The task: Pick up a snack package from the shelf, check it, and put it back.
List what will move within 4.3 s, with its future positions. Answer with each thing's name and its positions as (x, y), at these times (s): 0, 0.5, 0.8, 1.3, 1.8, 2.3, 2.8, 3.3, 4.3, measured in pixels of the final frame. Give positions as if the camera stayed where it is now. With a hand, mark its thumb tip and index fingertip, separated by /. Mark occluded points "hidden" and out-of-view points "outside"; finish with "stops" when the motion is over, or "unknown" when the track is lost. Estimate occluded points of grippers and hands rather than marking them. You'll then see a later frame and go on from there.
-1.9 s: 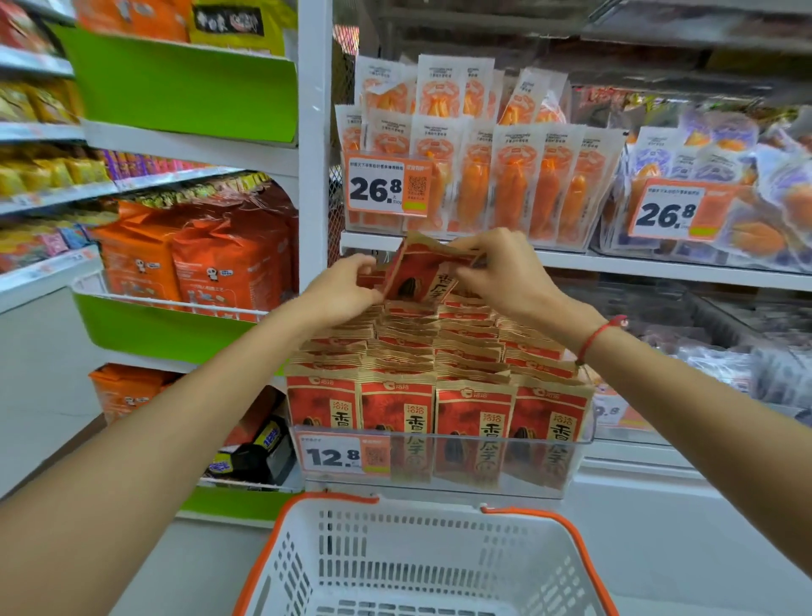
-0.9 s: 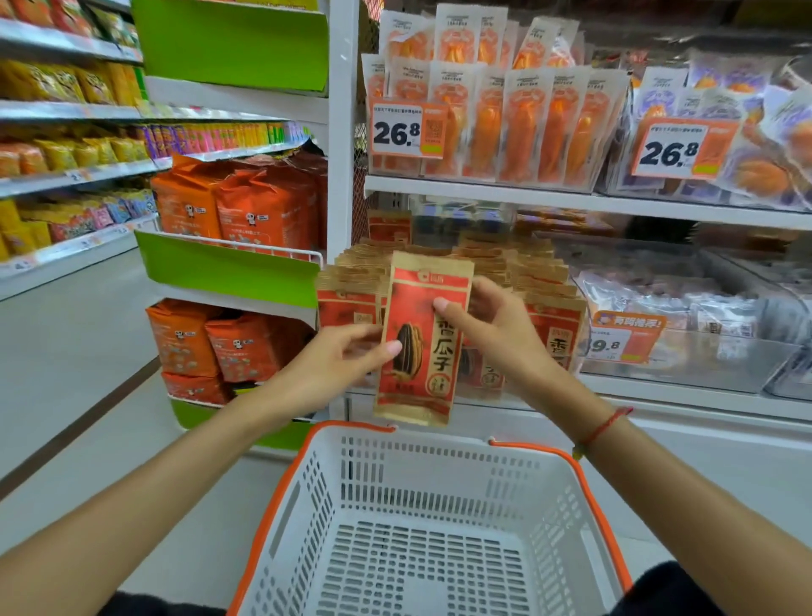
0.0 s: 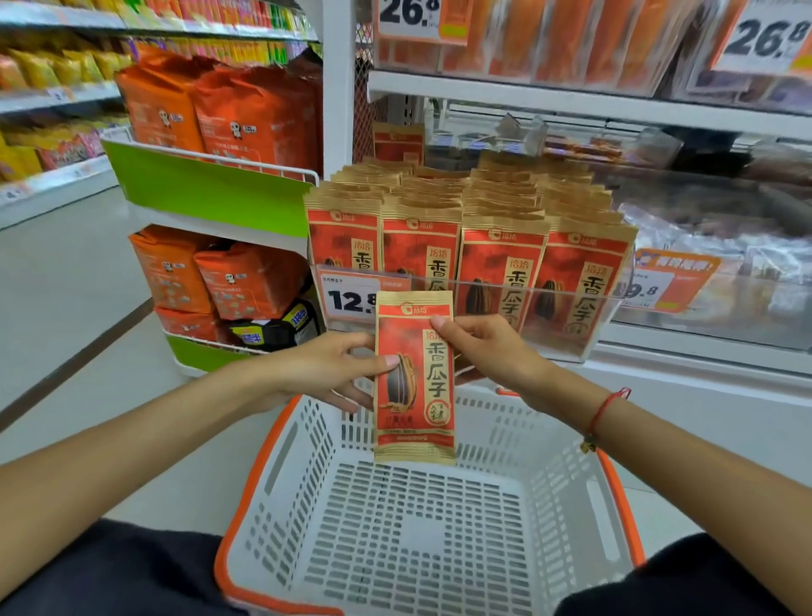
red and tan sunflower seed packet: (415, 377) (409, 368) (418, 371) (419, 377) (429, 361) (422, 382) (393, 395) (396, 389) (375, 353)
left hand: (403, 358)/(405, 341) (395, 350)/(398, 332) (394, 383)/(402, 352) (373, 389)/(391, 362) (403, 367)/(400, 340) (411, 357)/(411, 365) (378, 378)/(395, 369) (376, 372)/(384, 363) (362, 351)/(372, 334)
right hand: (433, 318)/(423, 351) (411, 410)/(407, 314) (434, 421)/(410, 331) (454, 420)/(413, 362) (443, 399)/(415, 366) (413, 421)/(410, 378) (388, 397)/(425, 369) (410, 341)/(427, 351) (400, 369)/(407, 334)

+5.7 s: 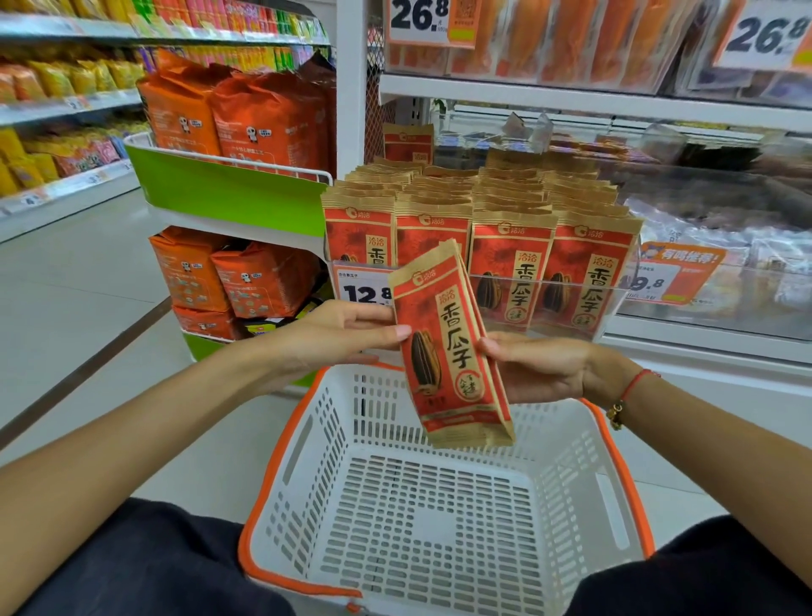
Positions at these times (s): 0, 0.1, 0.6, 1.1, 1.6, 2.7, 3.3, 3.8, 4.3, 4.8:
red and tan sunflower seed packet: (449, 347) (452, 336) (439, 274) (483, 81) (520, 95) (448, 155) (450, 158) (451, 163) (449, 182) (458, 171)
left hand: (413, 329)/(421, 322) (411, 320)/(420, 317) (403, 274)/(396, 266) (440, 67)/(440, 32) (421, 132)/(426, 117) (427, 148)/(419, 170) (425, 132)/(423, 129) (444, 142)/(441, 134) (436, 161)/(437, 159) (440, 156)/(445, 155)
right hand: (484, 350)/(425, 363) (492, 328)/(428, 345) (477, 267)/(455, 256) (490, 90)/(472, 64) (514, 116)/(524, 100) (463, 161)/(459, 160) (463, 163)/(468, 165) (467, 148)/(453, 149) (464, 170)/(456, 166) (473, 170)/(463, 170)

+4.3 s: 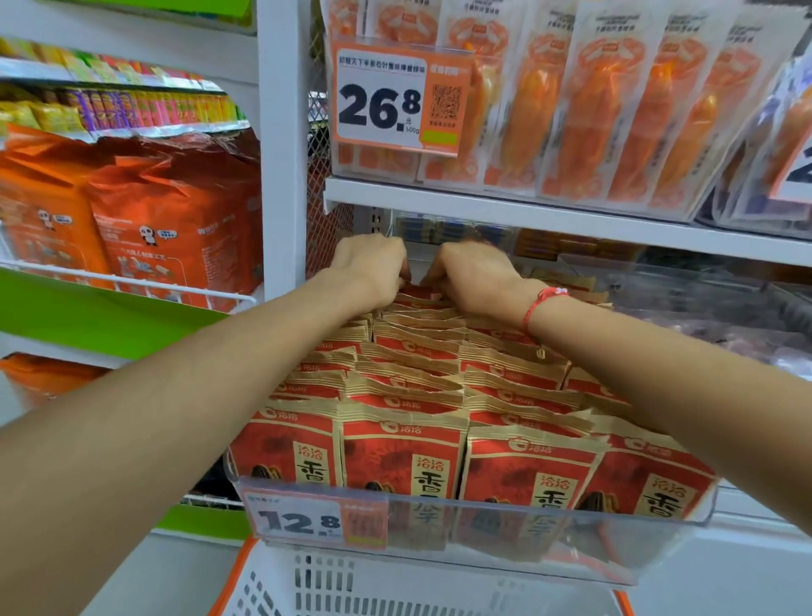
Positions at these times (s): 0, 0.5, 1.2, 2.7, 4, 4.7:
red and tan sunflower seed packet: (421, 295) (433, 286) (426, 271) hidden hidden (449, 323)
red and tan sunflower seed packet: (521, 492) (521, 492) (521, 492) (521, 492) (651, 500) outside
left hand: (404, 272)/(405, 265) (409, 273)/(416, 262) (388, 260)/(376, 234) (422, 456)/(447, 369) (550, 404)/(559, 333) outside
right hand: (439, 281)/(428, 273) (453, 289)/(439, 281) (407, 283)/(414, 271) (512, 472)/(508, 422) (649, 423)/(610, 380) (459, 611)/(436, 593)

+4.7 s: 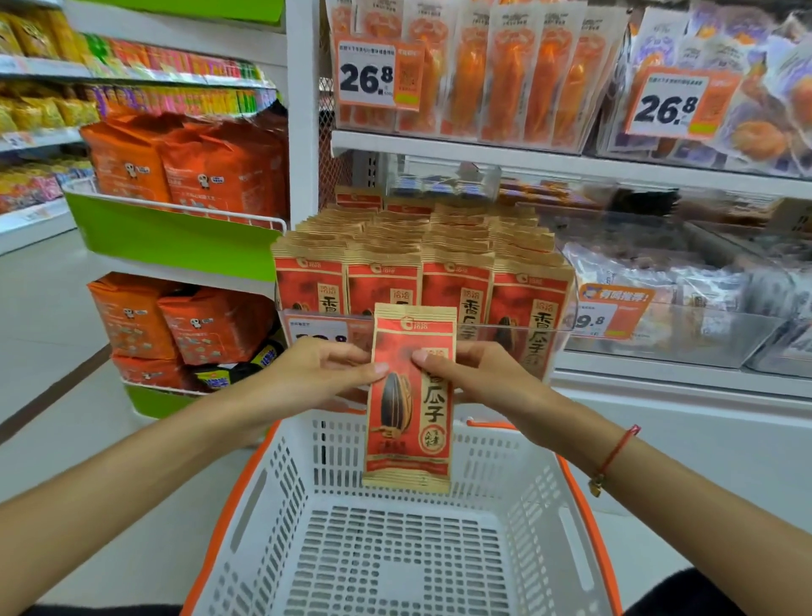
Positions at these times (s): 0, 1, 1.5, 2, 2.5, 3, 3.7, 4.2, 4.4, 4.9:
red and tan sunflower seed packet: (411, 399) (413, 395) (416, 409) (395, 367) (394, 378) (402, 400) (395, 412) (395, 410) (399, 393) (393, 360)
left hand: (391, 366)/(394, 369) (397, 376)/(392, 383) (393, 383)/(397, 383) (368, 337)/(376, 337) (367, 354)/(346, 369) (412, 380)/(394, 391) (387, 394)/(395, 404) (372, 383)/(383, 382) (376, 379)/(393, 370) (373, 347)/(386, 331)
right hand: (412, 352)/(403, 361) (426, 334)/(410, 375) (433, 334)/(409, 381) (413, 399)/(399, 364) (414, 412)/(402, 384) (399, 454)/(400, 395) (374, 443)/(393, 362) (415, 348)/(426, 363) (424, 329)/(433, 345) (416, 352)/(422, 342)

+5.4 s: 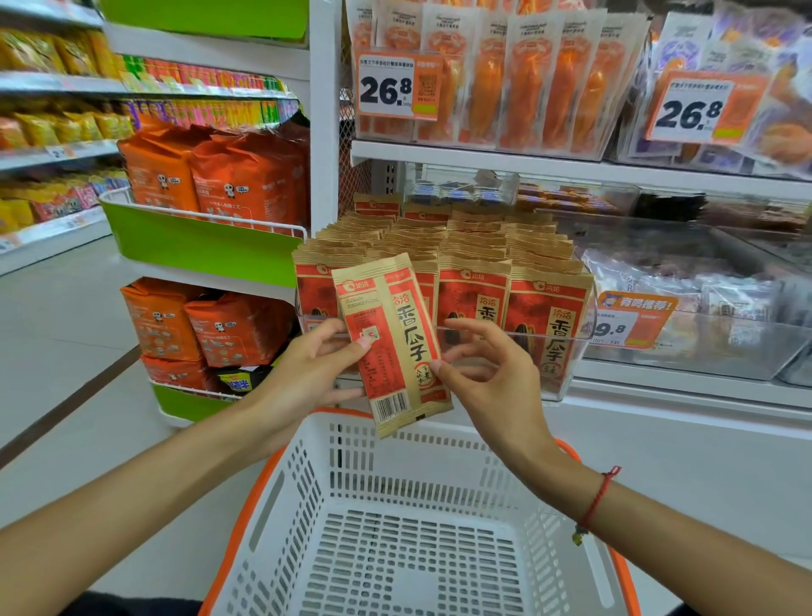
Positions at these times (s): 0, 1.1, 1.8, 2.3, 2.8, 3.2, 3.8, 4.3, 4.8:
red and tan sunflower seed packet: (392, 344) (476, 265) (485, 275) (482, 310) (474, 323) stops
red and tan sunflower seed packet: hidden hidden hidden hidden hidden hidden (475, 247) (475, 191) (469, 181)
left hand: (369, 336)/(378, 322) (445, 267)/(441, 225) (463, 260)/(442, 221) (455, 267)/(455, 245) (450, 276)/(443, 274) (451, 269)/(440, 239) (428, 244)/(432, 246) (444, 212)/(436, 189) (432, 200)/(431, 180)
right hand: (428, 359)/(441, 321) (485, 304)/(486, 268) (499, 279)/(529, 213) (511, 270)/(523, 256) (496, 278)/(508, 280) (482, 255)/(490, 259) (488, 197)/(491, 200) (497, 109)/(499, 109) (503, 154)/(509, 118)

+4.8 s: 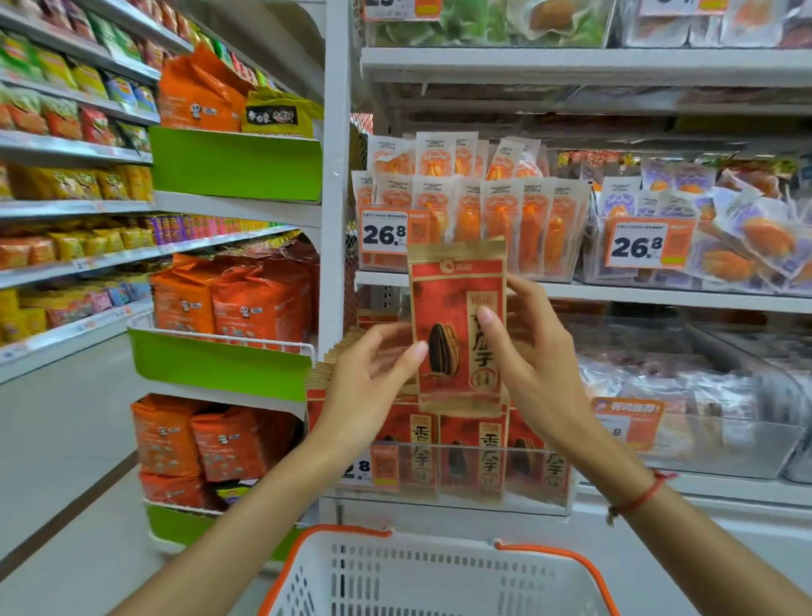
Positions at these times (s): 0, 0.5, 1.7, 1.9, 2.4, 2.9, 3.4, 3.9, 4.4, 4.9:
red and tan sunflower seed packet: (458, 328) (425, 509) (412, 480) (405, 473) (417, 482) (425, 484) (432, 494) (412, 491) (411, 545) (425, 545)
left hand: (428, 345)/(426, 324) (398, 505)/(391, 495) (386, 472)/(390, 459) (378, 472)/(383, 454) (390, 475)/(394, 461) (393, 472)/(401, 455) (410, 481)/(412, 471) (410, 482)/(415, 475) (382, 526)/(399, 509) (406, 512)/(414, 516)
right hand: (484, 310)/(486, 278) (410, 510)/(442, 457) (420, 518)/(423, 481) (444, 539)/(425, 478) (447, 537)/(430, 487) (440, 544)/(425, 486) (417, 580)/(425, 509) (390, 577)/(424, 441) (415, 502)/(439, 488) (433, 472)/(460, 495)

